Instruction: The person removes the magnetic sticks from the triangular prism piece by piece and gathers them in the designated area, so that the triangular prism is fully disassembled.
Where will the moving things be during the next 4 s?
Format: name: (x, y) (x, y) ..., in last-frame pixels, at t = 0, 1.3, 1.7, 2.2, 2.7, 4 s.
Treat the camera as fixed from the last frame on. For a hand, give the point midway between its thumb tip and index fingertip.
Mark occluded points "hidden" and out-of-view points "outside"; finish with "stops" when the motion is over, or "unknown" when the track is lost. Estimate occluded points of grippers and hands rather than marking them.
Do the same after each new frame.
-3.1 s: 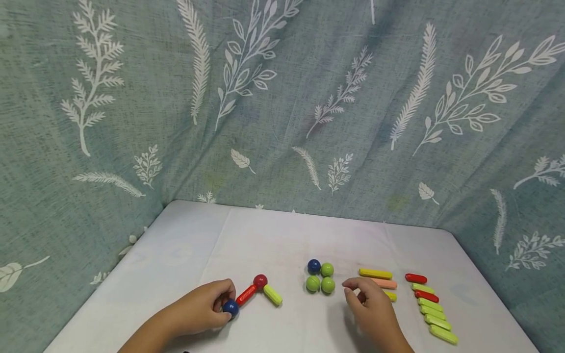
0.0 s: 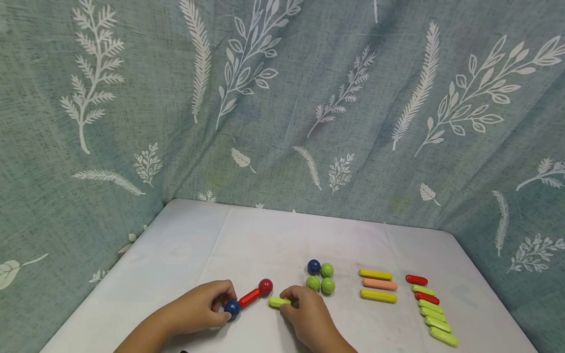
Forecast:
short light green magnetic stick: (280, 303) (350, 306) (389, 287) (423, 261) (419, 262) hidden
right hand: (269, 302) (338, 306) (377, 284) (412, 260) (408, 262) (371, 253)

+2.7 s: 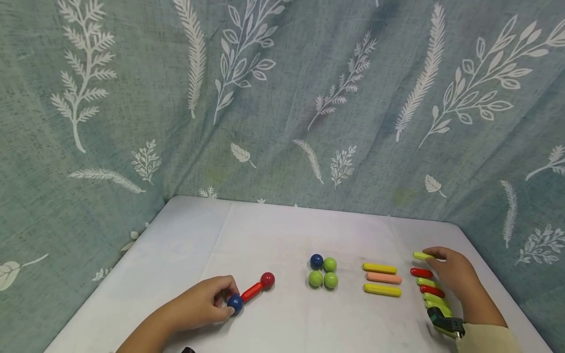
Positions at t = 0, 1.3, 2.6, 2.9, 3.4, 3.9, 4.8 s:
red magnetic ball: (267, 279) (267, 279) (276, 308) (278, 309) (289, 307) (313, 299) (316, 293)
short red magnetic stick: (252, 292) (252, 292) (257, 312) stops
right hand: (413, 256) (374, 248) (260, 312) (260, 313) (268, 310) (297, 301) (302, 294)

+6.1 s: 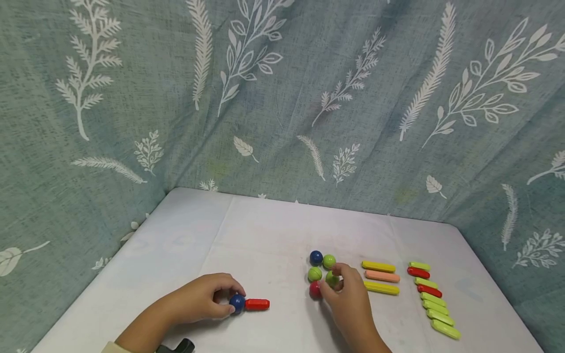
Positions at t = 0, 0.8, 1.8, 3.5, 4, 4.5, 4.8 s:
short red magnetic stick: (257, 305) (259, 305) (271, 303) hidden (448, 341) stops
right hand: (311, 276) (250, 308) (262, 304) unknown

